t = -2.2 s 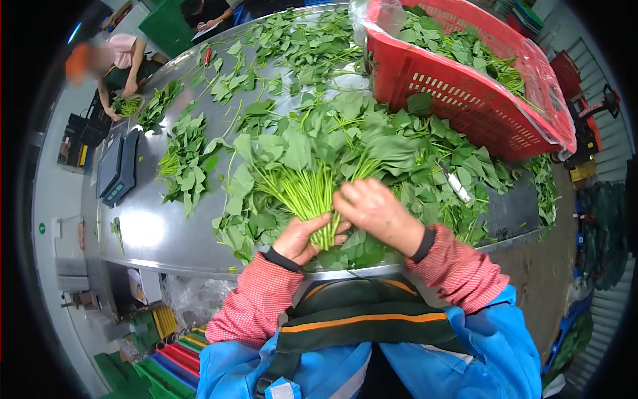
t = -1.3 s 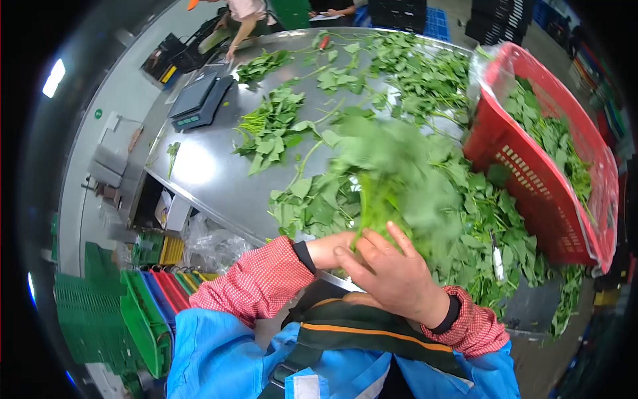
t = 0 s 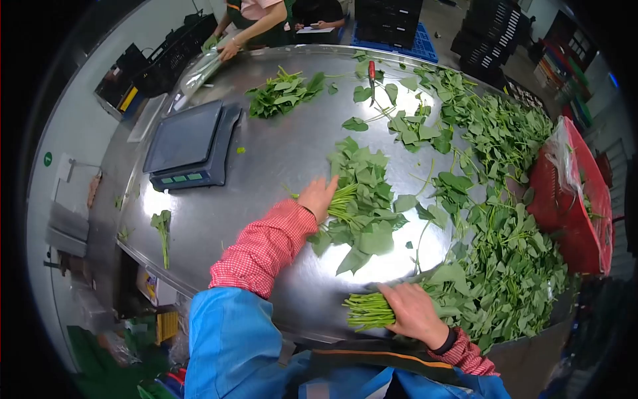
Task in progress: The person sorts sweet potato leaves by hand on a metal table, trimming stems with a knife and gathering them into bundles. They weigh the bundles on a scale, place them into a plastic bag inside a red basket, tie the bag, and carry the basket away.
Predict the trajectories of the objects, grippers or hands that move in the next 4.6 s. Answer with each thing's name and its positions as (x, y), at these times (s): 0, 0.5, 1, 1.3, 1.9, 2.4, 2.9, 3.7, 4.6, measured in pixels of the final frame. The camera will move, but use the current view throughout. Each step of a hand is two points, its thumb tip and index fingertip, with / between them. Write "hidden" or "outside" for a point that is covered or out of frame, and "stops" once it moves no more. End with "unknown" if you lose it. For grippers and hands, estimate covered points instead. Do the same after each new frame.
thick bundle of sweet potato leaves: (409, 307) (395, 309) (287, 268) (239, 167) (190, 122) stops
smaller bundle of sweet potato leaves: (356, 199) (294, 107) (179, 126) (170, 121) stops
small leafy sprig: (161, 231) (161, 231) (161, 231) (161, 231) (161, 231) (161, 231) (162, 228) (220, 211) (285, 209)
left hand: (327, 208)/(335, 175) (267, 158)/(252, 132) (181, 148)/(160, 137) (151, 173)/(136, 165) (167, 255)/(160, 244) (198, 285)/(196, 279) (160, 258)/(152, 254) (232, 259)/(229, 242) (457, 315)/(476, 284)
right hand: (387, 319)/(383, 286) (366, 333)/(360, 303) (251, 284)/(235, 245) (185, 174)/(167, 164) (157, 157)/(145, 155) (231, 291)/(225, 280) (241, 300)/(238, 295) (320, 333)/(328, 326) (541, 327)/(540, 328)

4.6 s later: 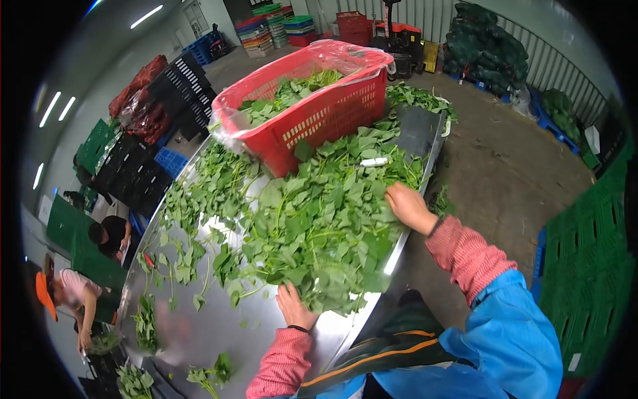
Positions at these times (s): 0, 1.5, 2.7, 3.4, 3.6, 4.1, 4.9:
clear plastic bag of greens: (294, 92) (294, 92) (314, 117) (311, 88) (316, 91) (325, 95) (326, 107)
heap of loose sweet potato leaves: (324, 224) (367, 152) stops
left hand: (321, 304)/(289, 283) (308, 156)/(291, 130) (192, 141)/(176, 156) (325, 61)/(326, 63) (355, 78)/(355, 77) (340, 86)/(331, 86) (310, 72)/(308, 77)
right hand: (388, 198)/(391, 197) (433, 163)/(431, 172) (334, 44)/(339, 49) (355, 67)/(356, 64) (355, 45)/(352, 46) (377, 57)/(369, 57) (334, 51)/(329, 49)

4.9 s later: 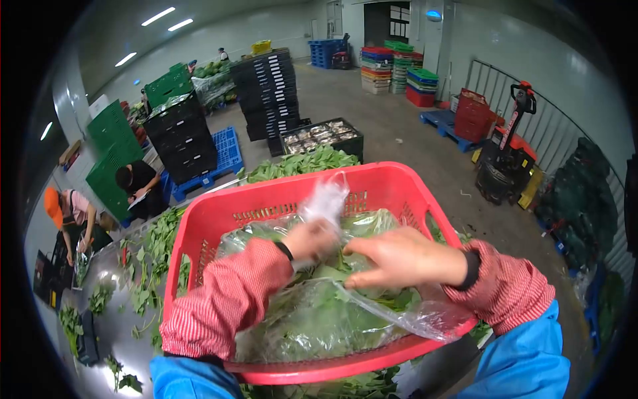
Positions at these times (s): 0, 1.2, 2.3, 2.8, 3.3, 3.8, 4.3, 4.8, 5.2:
red plastic basket: (319, 274) (319, 274) (339, 273) (383, 293) (414, 348) outside (537, 375) (584, 308) (593, 260)
clear plastic bag of greens: (324, 294) (324, 292) (333, 283) (374, 304) (392, 353) outside (559, 372) (601, 294) (606, 250)
left hand: (327, 236)/(325, 235) (274, 198)/(271, 193) (181, 256)/(174, 246) (171, 277)/(172, 284) (202, 156)/(203, 167) (516, 300)/(503, 298) (535, 310)/(526, 303) (576, 251)/(569, 247) (578, 218)/(573, 217)
right hand: (354, 269)/(363, 238) (330, 162)/(329, 177) (449, 227)/(439, 230) (506, 282)/(501, 261) outside/(517, 398) unknown

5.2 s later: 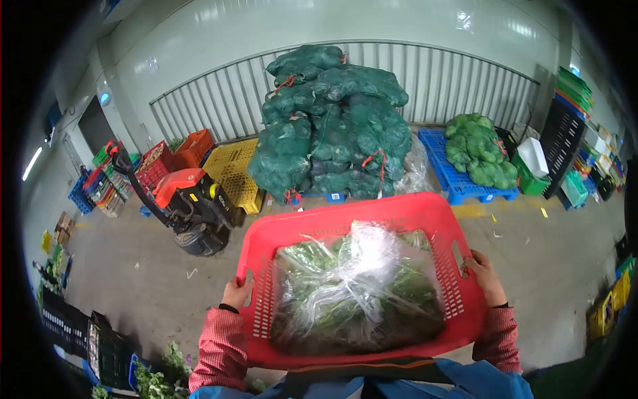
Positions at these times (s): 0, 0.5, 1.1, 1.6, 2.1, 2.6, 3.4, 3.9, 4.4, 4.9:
red plastic basket: (359, 282) (328, 184) (341, 50) (348, 51) (315, 84) stops
clear plastic bag of greens: (356, 289) (322, 169) (339, 49) (347, 44) (334, 41) hidden hidden hidden hidden hidden
left hand: (253, 281)/(247, 285) (253, 181)/(250, 188) (282, 46)/(281, 50) (319, 38)/(315, 38) (322, 50)/(318, 42) (323, 146)/(314, 143) (373, 317)/(365, 326) outside unknown
right hand: (467, 259)/(462, 253) (395, 151)/(394, 150) (390, 37)/(390, 38) (383, 43)/(383, 44) (389, 49)/(390, 48) (369, 57)/(363, 54) (368, 116)/(366, 109) unknown

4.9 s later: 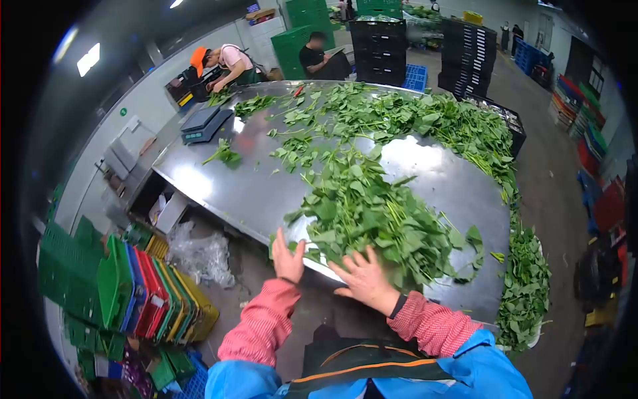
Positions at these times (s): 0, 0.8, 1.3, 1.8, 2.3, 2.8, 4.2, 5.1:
heap of loose sweet potato leaves: (379, 219) (381, 199) (383, 224) (383, 224) (383, 224) (384, 219) (512, 281) (510, 286)
spread of loose leaves and stems: (419, 120) (419, 120) (419, 120) (422, 132) (430, 141) (416, 171) (520, 272) (516, 277)
left hand: (304, 244)/(282, 230) (224, 147)/(211, 148) (283, 125)/(276, 119) (327, 110)/(316, 103) (408, 122)/(403, 110) (363, 172)/(369, 159) (534, 241)/(538, 221) (508, 281)/(520, 269)
right hand: (341, 292)/(335, 264) (326, 188)/(338, 194) (362, 126)/(362, 136) (508, 151)/(524, 168) (442, 125)/(446, 122) (421, 175)/(429, 168) (506, 293)/(502, 283) (487, 325)/(489, 326)

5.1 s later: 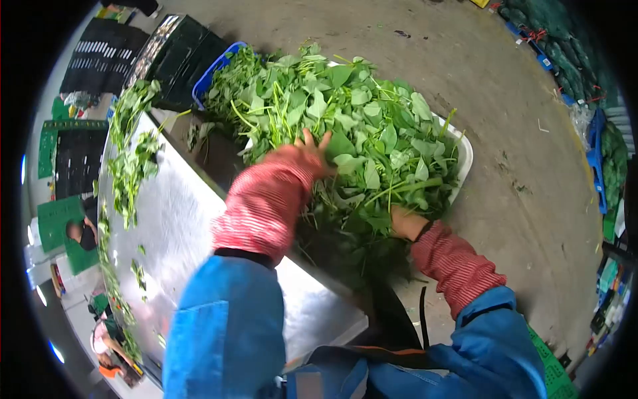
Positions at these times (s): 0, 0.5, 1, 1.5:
heap of loose sweet potato leaves: (349, 150) (333, 128) stops
spread of loose leaves and stems: (344, 120) (310, 107) stops
left hand: (333, 169)/(327, 130) (354, 185)/(340, 159) (365, 184)/(353, 159) (184, 362)/(173, 347)
right hand: (382, 235)/(388, 224) (365, 229)/(372, 216) (364, 225)/(370, 213) (345, 260)/(359, 259)

